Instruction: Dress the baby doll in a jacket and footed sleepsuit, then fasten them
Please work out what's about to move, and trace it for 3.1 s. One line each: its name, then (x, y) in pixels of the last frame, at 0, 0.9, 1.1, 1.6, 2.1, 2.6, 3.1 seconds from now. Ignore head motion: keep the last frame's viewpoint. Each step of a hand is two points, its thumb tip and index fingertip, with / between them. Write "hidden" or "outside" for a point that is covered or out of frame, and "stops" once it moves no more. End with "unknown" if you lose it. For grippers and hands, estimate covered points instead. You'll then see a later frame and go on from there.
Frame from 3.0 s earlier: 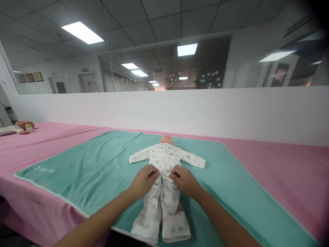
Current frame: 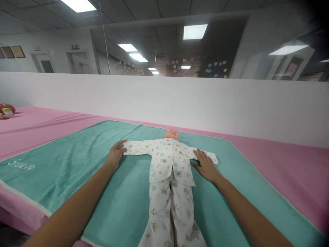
baby doll in printed trousers: (171, 172) (171, 172) (171, 172) (171, 172) (171, 172) (171, 172) (173, 180)
left hand: (127, 150)/(127, 141) (149, 159)/(152, 148) (148, 157)/(149, 146) (141, 153)/(140, 147) (139, 153)/(137, 149) (136, 168)/(136, 159) outside

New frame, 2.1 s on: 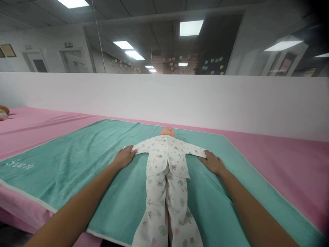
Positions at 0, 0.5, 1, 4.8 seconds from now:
baby doll in printed trousers: (167, 166) (167, 166) (168, 174) (169, 164)
left hand: (136, 150)/(134, 147) (134, 164)/(134, 156) outside/(169, 238) (157, 143)/(159, 146)
right hand: (201, 157)/(206, 151) (205, 166)/(209, 157) outside (184, 150)/(184, 151)

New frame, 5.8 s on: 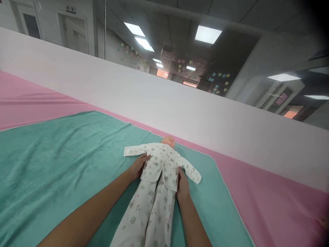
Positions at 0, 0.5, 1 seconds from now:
left hand: (152, 156)/(154, 156) (118, 145)/(118, 144) (134, 153)/(135, 147)
right hand: (179, 168)/(177, 164) (210, 181)/(211, 180) (208, 175)/(204, 170)

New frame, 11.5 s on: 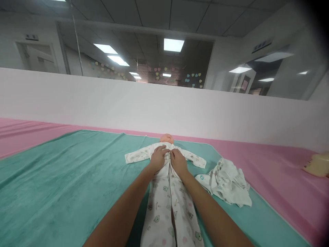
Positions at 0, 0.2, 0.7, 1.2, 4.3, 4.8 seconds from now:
left hand: (163, 154)/(170, 151) (164, 155)/(172, 151) (164, 155)/(171, 153) (164, 161)/(169, 160) (131, 162)/(131, 155) (149, 164)/(154, 159)
right hand: (172, 152)/(171, 155) (173, 152)/(172, 155) (176, 154)/(175, 157) (169, 167)/(172, 170) (199, 160)/(199, 166) unknown

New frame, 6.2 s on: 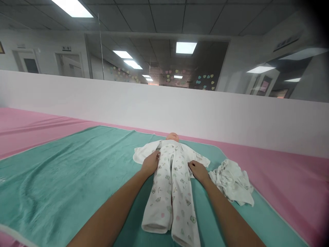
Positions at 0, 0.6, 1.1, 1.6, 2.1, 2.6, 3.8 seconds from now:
left hand: (157, 158)/(160, 155) (158, 158)/(160, 155) (157, 159)/(160, 155) (158, 159)/(160, 155) (158, 158)/(160, 155) (159, 157)/(160, 152) (154, 150)/(152, 147)
right hand: (190, 164)/(193, 171) (190, 164)/(193, 171) (189, 165)/(193, 171) (189, 165)/(193, 171) (190, 165)/(192, 171) (190, 164)/(192, 170) (156, 150)/(156, 147)

